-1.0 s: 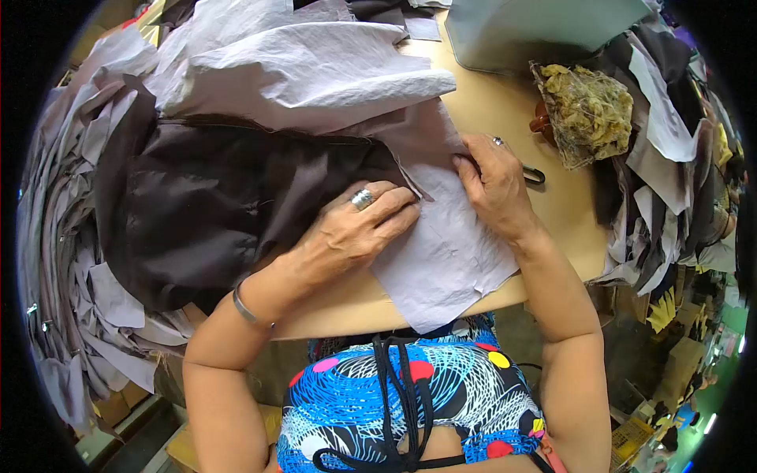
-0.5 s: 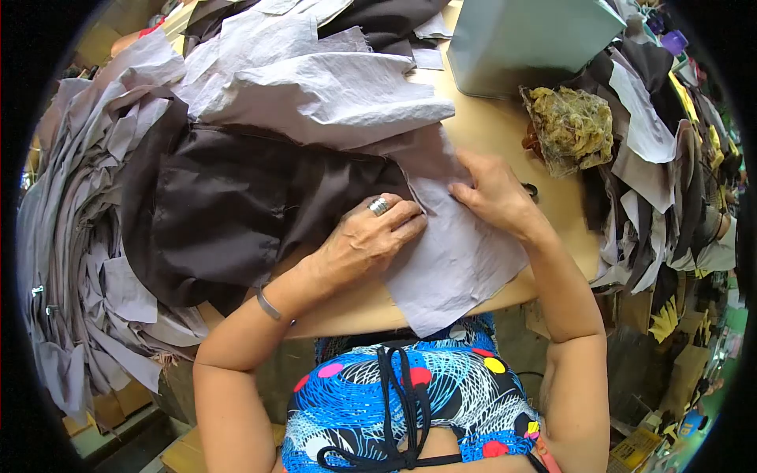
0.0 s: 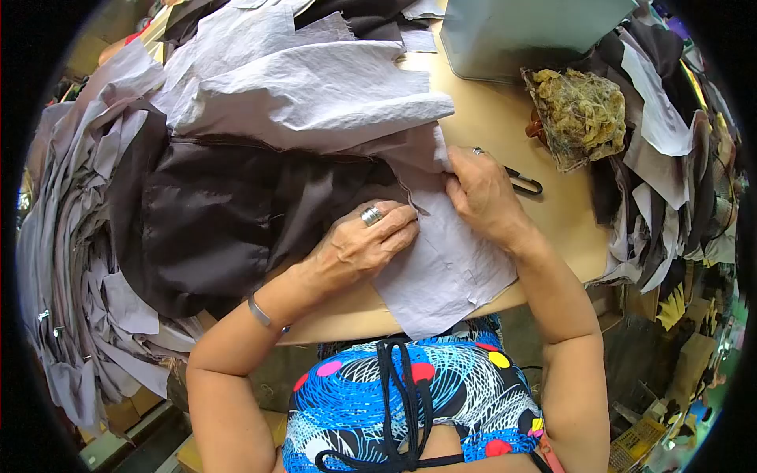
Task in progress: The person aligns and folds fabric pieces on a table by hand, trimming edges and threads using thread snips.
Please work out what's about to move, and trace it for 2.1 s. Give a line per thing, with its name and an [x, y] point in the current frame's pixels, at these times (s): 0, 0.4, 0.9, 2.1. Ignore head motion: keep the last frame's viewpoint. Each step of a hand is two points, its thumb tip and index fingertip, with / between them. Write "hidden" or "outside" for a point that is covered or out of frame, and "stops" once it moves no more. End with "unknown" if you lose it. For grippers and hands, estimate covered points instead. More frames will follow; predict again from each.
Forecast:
right hand: [454, 175]/[450, 165] [447, 178]/[445, 162] [443, 182]/[445, 171] [445, 173]/[438, 147]

